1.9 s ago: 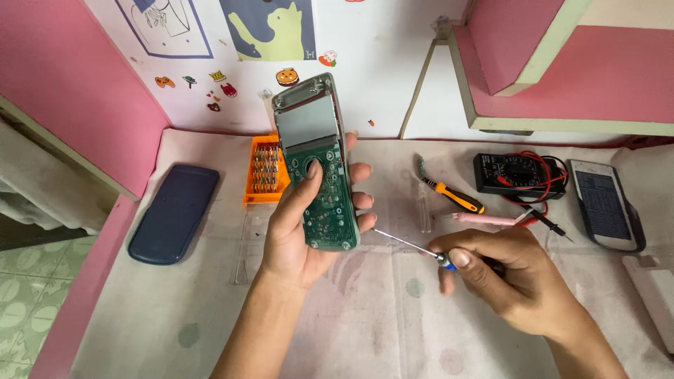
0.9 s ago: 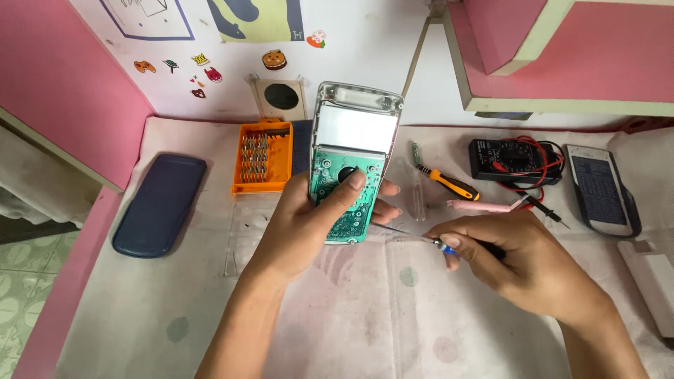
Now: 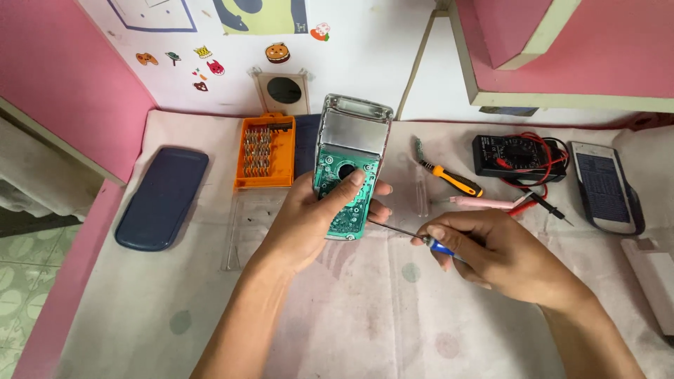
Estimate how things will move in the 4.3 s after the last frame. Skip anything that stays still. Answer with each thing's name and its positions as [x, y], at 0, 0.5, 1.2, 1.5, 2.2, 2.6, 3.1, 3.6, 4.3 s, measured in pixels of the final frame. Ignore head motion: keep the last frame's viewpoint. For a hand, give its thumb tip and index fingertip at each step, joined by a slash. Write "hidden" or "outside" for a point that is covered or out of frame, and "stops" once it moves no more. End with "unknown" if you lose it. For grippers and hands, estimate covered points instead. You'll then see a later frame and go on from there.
opened calculator with green circuit board: [350, 166] [350, 168] [353, 173] [353, 174] [351, 175] [323, 156] [342, 165] [349, 172] [352, 172]
blue-handled screwdriver: [433, 243] [429, 243] [433, 244] [434, 244] [431, 247] [413, 231] [423, 241] stops
left hand: [361, 176]/[370, 181] [360, 178]/[372, 179] [362, 179]/[378, 183] [361, 180]/[379, 183] [362, 182]/[376, 185] [339, 157]/[356, 153] [353, 175]/[368, 176] [358, 181]/[372, 183] [361, 177]/[373, 180]
right hand: [431, 231]/[428, 257] [433, 236]/[415, 240] [434, 233]/[419, 249] [435, 234]/[418, 249] [429, 234]/[410, 254] [420, 227]/[406, 227] [423, 226]/[407, 248] stops

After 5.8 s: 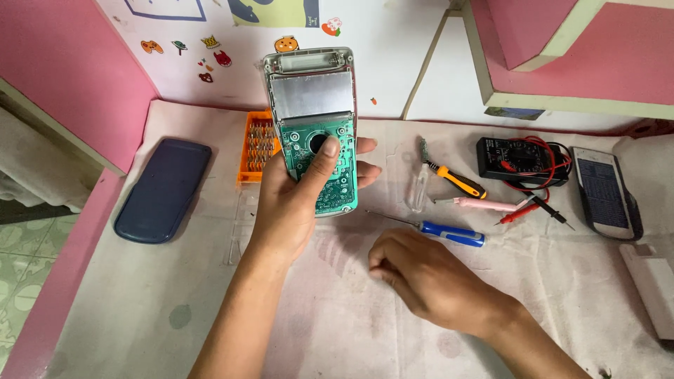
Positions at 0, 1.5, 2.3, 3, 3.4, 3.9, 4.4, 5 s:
opened calculator with green circuit board: [316, 132] [318, 149] [218, 122] [234, 127] [331, 111] [371, 139] [373, 144] [377, 148]
blue-handled screwdriver: [425, 226] [425, 226] [425, 226] [425, 226] [456, 203] [468, 218] [467, 222] [466, 226]
left hand: [334, 143]/[352, 137] [317, 142]/[346, 134] [221, 115]/[257, 109] [201, 112]/[276, 115] [286, 103]/[359, 97] [329, 125]/[401, 140] [329, 129]/[402, 146] [336, 135]/[402, 149]
right hand: [373, 270]/[379, 272] [395, 232]/[393, 246] [284, 241]/[284, 241] [417, 226]/[417, 206] [457, 215]/[446, 194] [466, 229]/[462, 206] [467, 232]/[461, 210] [469, 240]/[463, 218]

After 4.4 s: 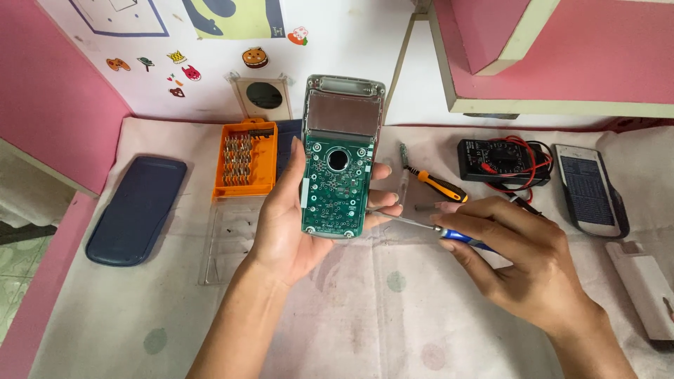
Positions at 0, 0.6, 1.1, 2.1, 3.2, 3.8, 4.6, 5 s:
opened calculator with green circuit board: [340, 156] [347, 159] [351, 168] [314, 163] [338, 268] [323, 261] [322, 260] [316, 275]
blue-handled screwdriver: [443, 232] [443, 235] [438, 237] [445, 210] [420, 192] [451, 237] [437, 237] [426, 246]
left hand: [294, 144]/[371, 157] [302, 148]/[375, 159] [308, 153]/[379, 163] [327, 185]/[326, 125] [373, 227]/[387, 189] [351, 217]/[359, 191] [354, 220]/[357, 203] [359, 241]/[361, 229]
right hand: [444, 241]/[436, 219] [446, 249]/[439, 227] [438, 247]/[430, 230] [440, 224]/[427, 213] [402, 206]/[386, 202] [449, 247]/[438, 226] [435, 246]/[424, 232] [425, 255]/[413, 245]

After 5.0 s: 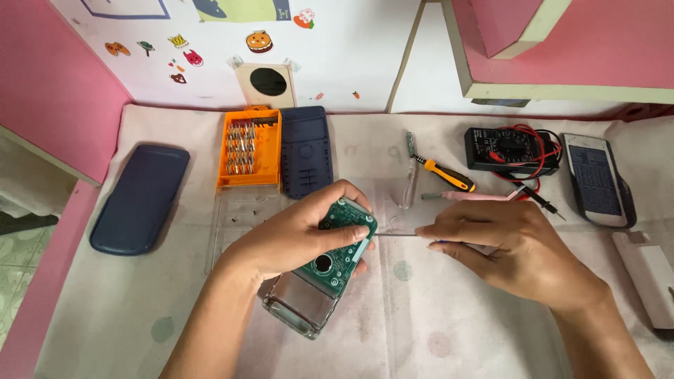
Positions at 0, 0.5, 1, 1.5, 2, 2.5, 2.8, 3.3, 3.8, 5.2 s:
blue-handled screwdriver: [434, 236] [430, 236] [428, 233] [426, 233] [428, 235] [426, 233] [425, 232] [428, 232] [430, 232] [437, 202]
left hand: [366, 231]/[367, 219] [361, 228]/[362, 219] [358, 230]/[366, 210] [358, 228]/[363, 211] [360, 230]/[365, 214] [357, 227]/[361, 208] [357, 229]/[362, 210] [359, 234]/[363, 215] [358, 226]/[364, 210] [352, 187]/[375, 202]
right hand: [433, 245]/[421, 235] [419, 244]/[411, 234] [416, 236]/[405, 233] [417, 235]/[404, 232] [417, 237]/[405, 234] [418, 235]/[404, 233] [418, 232]/[401, 231] [417, 232]/[402, 229] [422, 232]/[409, 229] [417, 214]/[408, 207]

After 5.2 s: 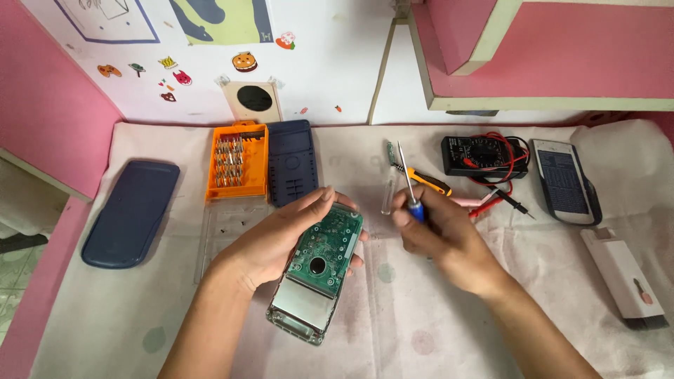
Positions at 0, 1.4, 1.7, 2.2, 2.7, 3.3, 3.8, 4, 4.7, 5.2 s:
opened calculator with green circuit board: [317, 271] [286, 244] [143, 199] [129, 191] [276, 190] [362, 186] [389, 200] [395, 210] [356, 233] [329, 209]
blue-handled screwdriver: [415, 205] [376, 174] [283, 234] [258, 247] [379, 213] [455, 186] [474, 180] [475, 180] [422, 191] [421, 226]
left hand: [334, 193]/[357, 207] [283, 165]/[308, 181] [64, 129]/[103, 128] [64, 139]/[62, 144] [235, 146]/[234, 132] [307, 174]/[313, 150] [333, 207]/[348, 184] [344, 226]/[358, 201] [367, 223]/[370, 198] [345, 197]/[340, 176]
right hand: [397, 217]/[389, 211] [321, 188]/[328, 190] [255, 249]/[252, 246] [237, 266]/[231, 258] [336, 228]/[335, 232] [424, 190]/[413, 191] [445, 175]/[430, 171] [442, 174]/[429, 172] [422, 185]/[406, 194] [407, 230]/[390, 216]

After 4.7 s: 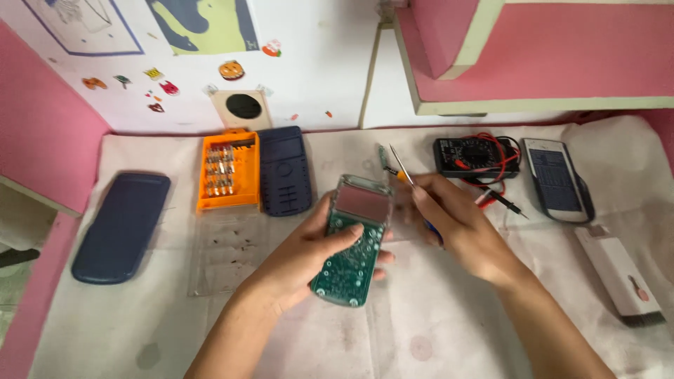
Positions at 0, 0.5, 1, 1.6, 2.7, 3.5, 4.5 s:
opened calculator with green circuit board: [352, 240] [324, 217] [327, 217] [331, 226] [341, 229] stops
blue-handled screwdriver: [417, 196] [417, 232] [419, 233] [425, 235] [427, 248] [429, 239] [412, 244]
left hand: [362, 230]/[365, 204] [339, 205]/[334, 183] [344, 211]/[335, 189] [341, 216]/[344, 203] [354, 227]/[346, 187] [341, 218]/[351, 200] [351, 227]/[345, 189]
right hand: [416, 190]/[401, 198] [403, 236]/[385, 222] [412, 240]/[400, 227] [420, 241]/[401, 227] [426, 251]/[412, 245] [425, 245]/[407, 230] [424, 248]/[410, 242]

